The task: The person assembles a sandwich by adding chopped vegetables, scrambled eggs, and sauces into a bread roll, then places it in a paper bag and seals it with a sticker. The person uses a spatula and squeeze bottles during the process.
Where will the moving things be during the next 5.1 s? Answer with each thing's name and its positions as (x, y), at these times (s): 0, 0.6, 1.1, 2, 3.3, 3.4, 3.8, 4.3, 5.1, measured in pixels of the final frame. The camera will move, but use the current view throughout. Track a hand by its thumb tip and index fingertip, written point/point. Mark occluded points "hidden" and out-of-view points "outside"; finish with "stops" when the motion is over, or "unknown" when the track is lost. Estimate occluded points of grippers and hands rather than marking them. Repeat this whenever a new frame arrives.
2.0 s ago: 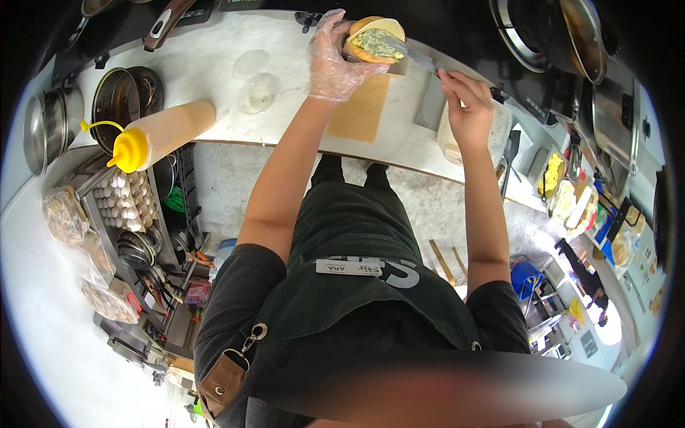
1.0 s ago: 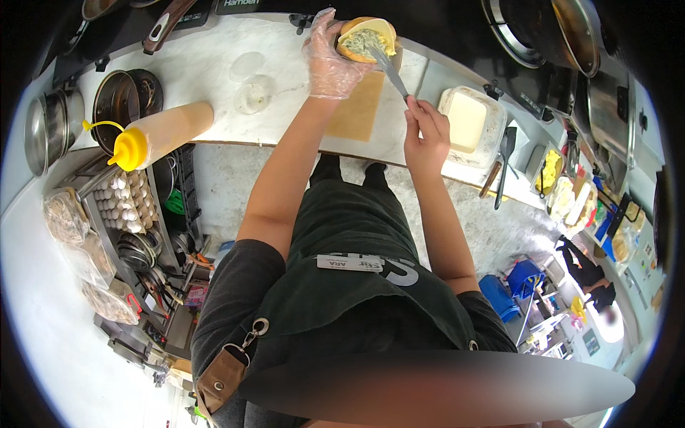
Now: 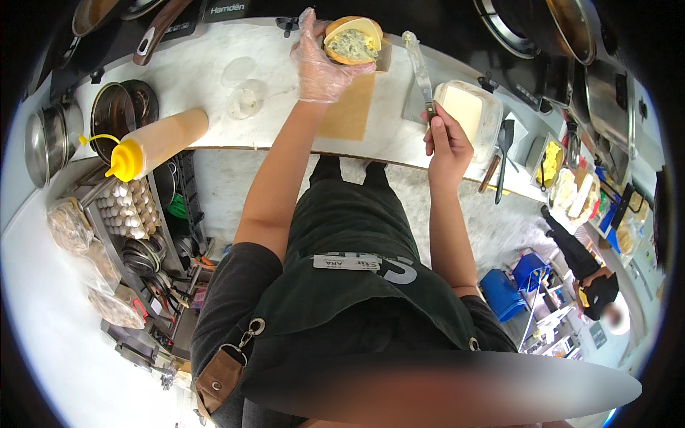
metal spreading spatula: (423, 79) (394, 86) (387, 83) (395, 93) (504, 176) (501, 171) (484, 151) (480, 165) (480, 165)
left hand: (370, 68)/(314, 15) (372, 64)/(317, 14) (372, 64)/(316, 14) (376, 74)/(323, 6) (356, 71)/(313, 8) (352, 74)/(303, 14) (363, 84)/(320, 24) (519, 173)/(535, 140) (597, 204)/(606, 191)
right hand: (435, 119)/(433, 106) (406, 121)/(409, 108) (406, 104)/(397, 97) (408, 137)/(408, 105) (480, 202)/(495, 187) (481, 196)/(495, 184) (463, 159)/(475, 146) (502, 229)/(516, 227) (561, 261)/(565, 258)

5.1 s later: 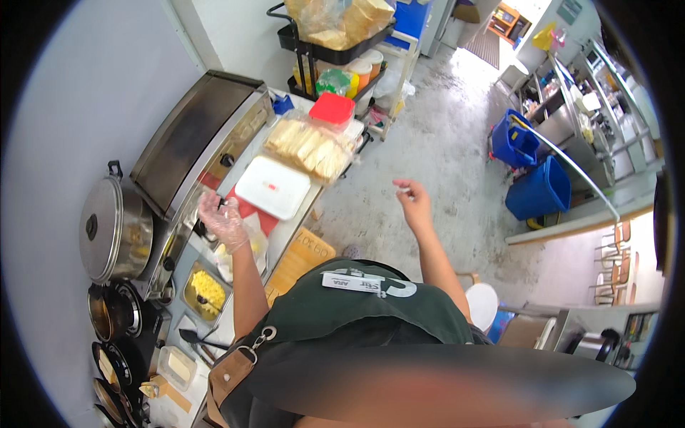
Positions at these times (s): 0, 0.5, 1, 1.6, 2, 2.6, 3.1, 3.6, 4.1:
orange-capped white sauce bottle: hidden (388, 1) (378, 12) (337, 62) (268, 172) outside (148, 402) (125, 399) (119, 396)
left hand: (232, 196)/(204, 193) (219, 172)/(189, 180) (272, 139)/(244, 148) (311, 252)/(294, 275) (332, 349)/(304, 377) outside (153, 412)/(152, 399) outside outside
right hand: (398, 193)/(395, 182) (407, 21)/(409, 14) (374, 28)/(383, 16) outside (259, 169)/(231, 146) (236, 420)/(239, 402) (138, 400)/(128, 386) (115, 399)/(104, 387) (112, 400)/(102, 384)

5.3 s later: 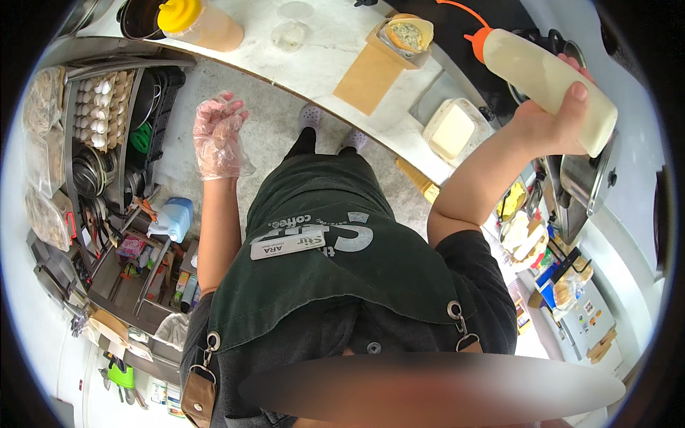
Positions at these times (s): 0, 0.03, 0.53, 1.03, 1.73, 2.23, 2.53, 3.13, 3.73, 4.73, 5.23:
orange-capped white sauce bottle: (543, 86) (539, 82) (480, 49) (485, 43) (485, 44) (485, 37) (480, 46) (475, 37) (469, 28) (479, 60) (386, 69)
left hand: (237, 119)/(220, 106) (237, 118)/(219, 105) (233, 115)/(218, 103) (236, 114)/(221, 100) (237, 112)/(222, 98) (235, 113)/(221, 99) (234, 113)/(219, 99) (233, 111)/(219, 100) (234, 111)/(219, 98) (300, 80)/(295, 56) (263, 29)/(200, 37)
right hand: (560, 64)/(581, 74) (567, 69)/(589, 81) (493, 31)/(519, 44) (499, 27)/(523, 41) (504, 30)/(524, 41) (504, 21)/(519, 29) (497, 30)/(523, 43) (492, 21)/(518, 33) (486, 9)/(510, 21) (514, 98)/(495, 67) (415, 80)/(389, 64)

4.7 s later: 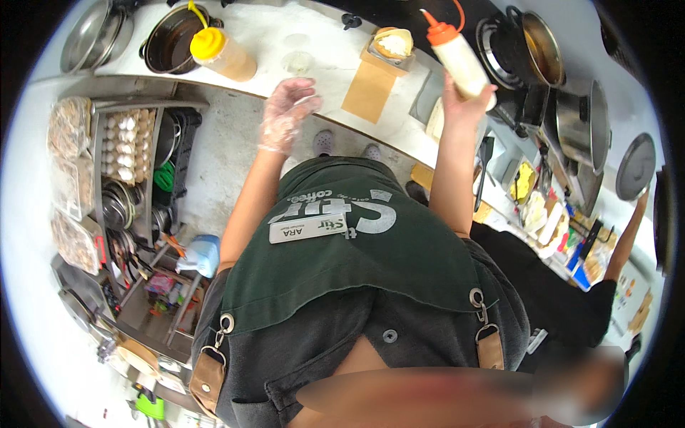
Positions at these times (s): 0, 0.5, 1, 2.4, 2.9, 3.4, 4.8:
orange-capped white sauce bottle: (460, 62) (385, 88) (408, 142) (379, 347) (434, 349) (498, 327) (589, 275)
yellow-capped squeeze bottle: (224, 56) (224, 56) (229, 59) (443, 373) (475, 355) (528, 323) (593, 257)
left hand: (316, 105)/(309, 85) (276, 67)/(223, 77) (240, 53)/(211, 59) (427, 363)/(440, 360) (464, 351)/(475, 343) (522, 323)/(530, 314) (592, 269)/(600, 260)
right hand: (497, 87)/(476, 65) (411, 92)/(386, 83) (420, 129)/(404, 127) (384, 353)/(388, 346) (439, 353)/(439, 345) (500, 332)/(499, 323) (593, 273)/(590, 271)

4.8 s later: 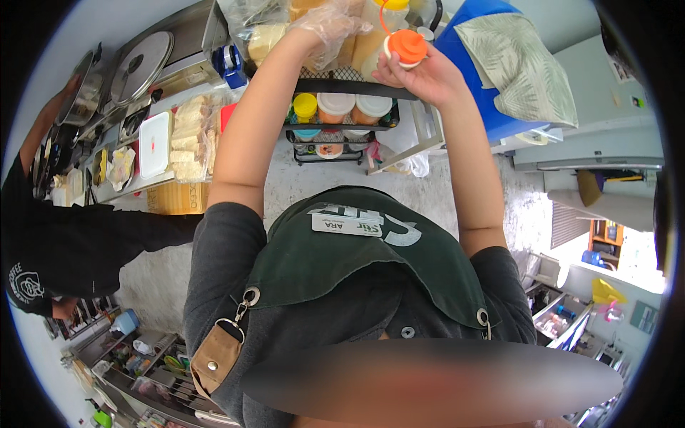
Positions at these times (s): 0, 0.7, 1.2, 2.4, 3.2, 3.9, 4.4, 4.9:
orange-capped white sauce bottle: (402, 53) (373, 49) stops
leaf-patterned cloth: (519, 68) (519, 68) (534, 89) (511, 71) stops
left hand: (372, 33)/(374, 2) (449, 94)/(436, 47) (503, 89)/(501, 45) (220, 232)/(196, 228) (167, 320)/(153, 324) (170, 233)/(149, 235) (169, 228)/(149, 230) (173, 235)/(152, 237)
right hand: (411, 38)/(382, 45) (497, 114)/(512, 123) (501, 101)/(504, 95) (331, 180)/(333, 159) (412, 89)/(418, 79) (416, 53)/(419, 44) (438, 33)/(438, 30) (395, 59)/(415, 57)

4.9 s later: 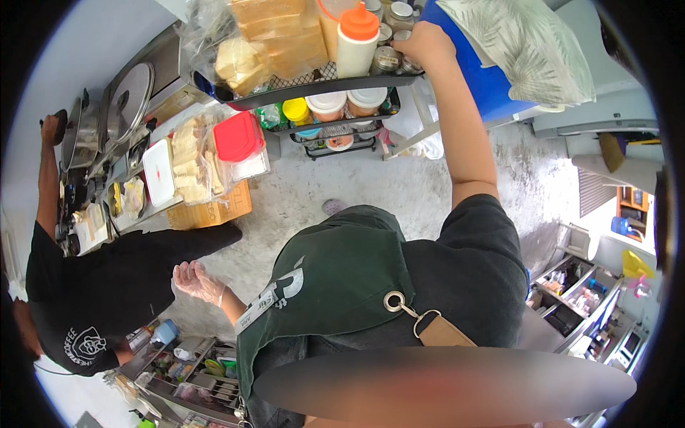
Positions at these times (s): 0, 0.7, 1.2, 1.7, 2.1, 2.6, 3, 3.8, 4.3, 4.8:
metal-lidded spice shaker: (405, 43) (179, 213) (185, 374) (170, 392) (137, 371) (115, 356) (90, 326) (70, 283) (76, 228) (76, 217)
left hand: (197, 263)/(177, 267) (228, 251)/(193, 238) (198, 363)/(182, 357) (179, 385)/(169, 379) (143, 365)/(138, 360) (126, 360)/(122, 346) (94, 318)/(92, 305) (76, 286)/(76, 272) (87, 256)/(84, 249) (83, 259)/(82, 255)
right hand: (392, 47)/(415, 40) (202, 195)/(182, 169) (188, 377)/(180, 381) (169, 394)/(168, 400) (139, 374)/(134, 376) (115, 359)/(110, 360) (89, 329)/(85, 330) (74, 288)/(67, 278) (78, 230)/(80, 217) (79, 214)/(79, 207)

